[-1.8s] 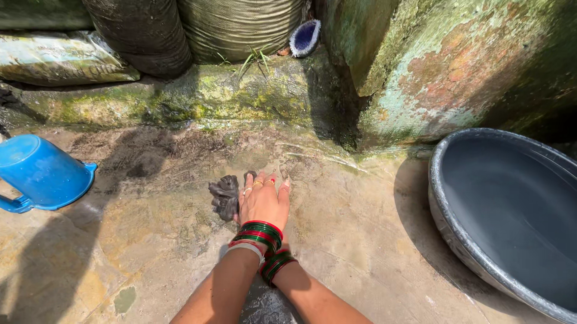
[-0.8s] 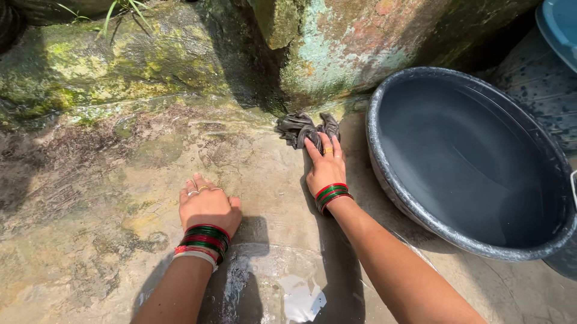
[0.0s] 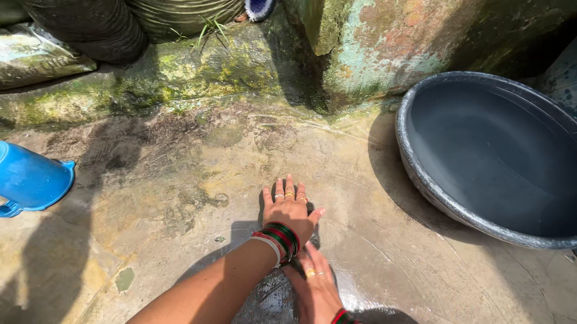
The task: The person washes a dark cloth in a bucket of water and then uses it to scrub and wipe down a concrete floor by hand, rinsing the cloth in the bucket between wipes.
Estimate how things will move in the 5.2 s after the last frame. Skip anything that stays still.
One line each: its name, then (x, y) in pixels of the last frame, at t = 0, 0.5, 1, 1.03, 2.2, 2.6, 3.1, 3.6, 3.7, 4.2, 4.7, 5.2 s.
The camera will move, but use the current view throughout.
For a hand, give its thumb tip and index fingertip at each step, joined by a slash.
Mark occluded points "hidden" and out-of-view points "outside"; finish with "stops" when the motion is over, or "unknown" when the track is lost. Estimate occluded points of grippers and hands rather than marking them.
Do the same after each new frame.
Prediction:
dark cloth: (302, 257) (332, 131) (170, 131) (166, 137) (89, 311) outside outside outside outside outside outside outside
left hand: (321, 210)/(299, 182) (222, 209)/(186, 172) (197, 190)/(190, 186) (186, 185)/(181, 184) (39, 243)/(46, 246) outside outside outside outside outside outside outside
right hand: (299, 297)/(285, 264) (314, 155)/(320, 135) (189, 161)/(170, 148) (187, 167)/(167, 155) (92, 297)/(72, 286) outside outside outside outside outside outside outside

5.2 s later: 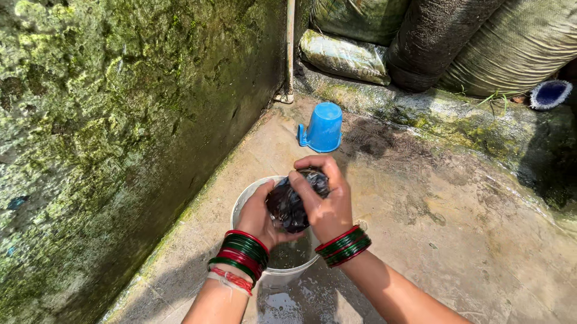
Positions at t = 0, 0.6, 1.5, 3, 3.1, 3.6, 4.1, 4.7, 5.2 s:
dark cloth: (294, 200) (287, 201) (350, 166) (282, 242) (282, 259) (259, 291) (284, 294) outside outside
white plastic bucket: (278, 234) (278, 234) (391, 204) (455, 205) stops
left hand: (267, 180)/(282, 179) (294, 194)/(286, 187) (335, 139)/(329, 153) (256, 302)/(237, 287) (271, 300)/(245, 278) (258, 321)/(244, 315) (220, 248)/(229, 258) outside (228, 281)/(199, 268)
right hand: (304, 171)/(305, 166) (299, 184)/(289, 181) (411, 175)/(399, 160) (278, 199)/(300, 189) (253, 230)/(275, 213) (279, 303)/(272, 288) (286, 303)/(282, 285) outside outside

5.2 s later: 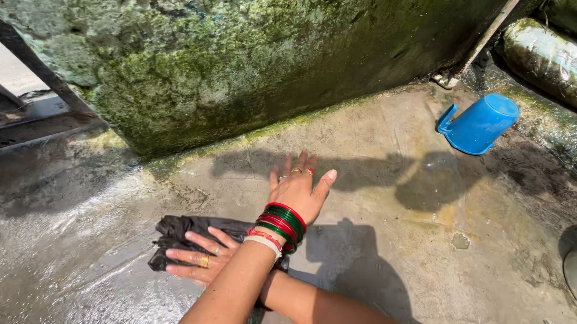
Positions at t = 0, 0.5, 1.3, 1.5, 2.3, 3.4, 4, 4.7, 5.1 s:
dark cloth: (194, 241) (466, 207) (497, 250) (447, 304) (405, 164) (263, 273) (396, 175) (272, 123) (376, 99)
left hand: (334, 174)/(311, 153) (403, 188)/(381, 168) (487, 227)/(456, 206) (483, 229)/(450, 208) (459, 197)/(437, 181) (330, 157)/(303, 145) (333, 150)/(297, 159) (309, 122)/(279, 126) (348, 96)/(318, 94)
right hand: (197, 284)/(168, 270) (428, 204)/(422, 180) (436, 245)/(441, 225) outside/(414, 299) (400, 198)/(402, 173) (261, 319)/(238, 307) (374, 184)/(380, 160) (292, 163)/(279, 153) (350, 113)/(358, 97)

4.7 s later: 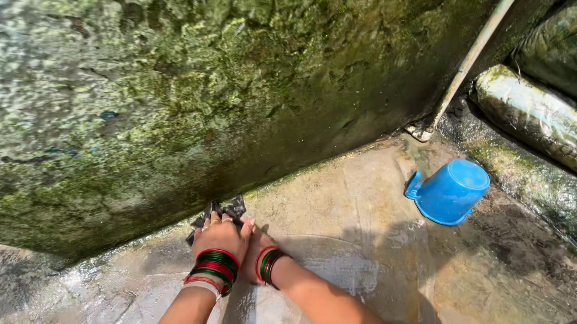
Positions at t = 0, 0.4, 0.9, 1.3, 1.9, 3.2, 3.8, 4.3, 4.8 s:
dark cloth: (221, 216) (339, 176) (340, 173) (381, 193) (426, 211) (485, 197) (414, 180) (403, 158) (470, 175)
blue plastic mug: (451, 192) (451, 192) (451, 192) (451, 192) (345, 189) (314, 211) stops
left hand: (253, 224)/(226, 223) (296, 193)/(270, 184) (351, 197)/(325, 184) (463, 228)/(464, 176) (387, 196)/(374, 160) (425, 213)/(404, 184) (427, 209)/(403, 174) (425, 208)/(397, 171) (428, 212)/(401, 174)
right hand: (239, 263)/(229, 247) (313, 191)/(322, 173) (339, 203)/(332, 183) (376, 220)/(370, 200) (432, 253)/(409, 229) (442, 211)/(464, 189) (421, 211)/(404, 194) (407, 181)/(393, 163) (446, 194)/(452, 171)

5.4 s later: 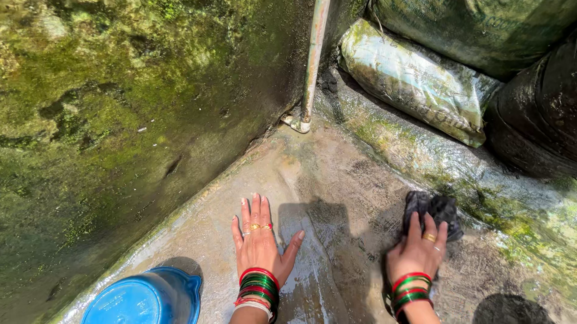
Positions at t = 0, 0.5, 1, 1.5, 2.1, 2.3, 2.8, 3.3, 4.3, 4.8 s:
dark cloth: (431, 216) (335, 222) outside outside outside outside outside outside outside outside
left hand: (301, 234)/(260, 194) (295, 221)/(268, 197) outside outside outside/(546, 313) outside/(534, 305) outside/(554, 317) outside outside outside
right hand: (396, 239)/(408, 208) (348, 225)/(344, 194) outside outside outside outside outside outside outside outside

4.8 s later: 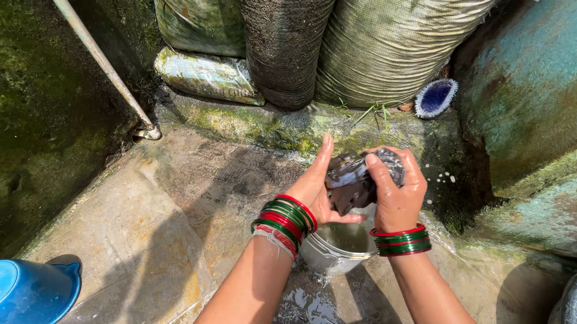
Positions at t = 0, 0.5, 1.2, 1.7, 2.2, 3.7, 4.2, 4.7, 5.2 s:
dark cloth: (359, 178) (308, 169) (237, 156) (136, 266) (107, 317) (186, 165) (234, 162) (80, 249) (212, 233)
left hand: (342, 157)/(350, 157) (382, 177)/(378, 163) (190, 149)/(180, 169) (109, 235)/(107, 233) (86, 261)/(71, 266) (163, 201)/(148, 196) (156, 207)/(148, 194) (115, 186)/(119, 182) (158, 227)/(152, 224)
right hand: (377, 157)/(380, 154) (352, 185)/(349, 179) (213, 114)/(221, 114) (114, 248)/(136, 239) outside (183, 178)/(178, 162) (214, 170)/(226, 150) (124, 237)/(114, 226) (202, 259)/(203, 238)

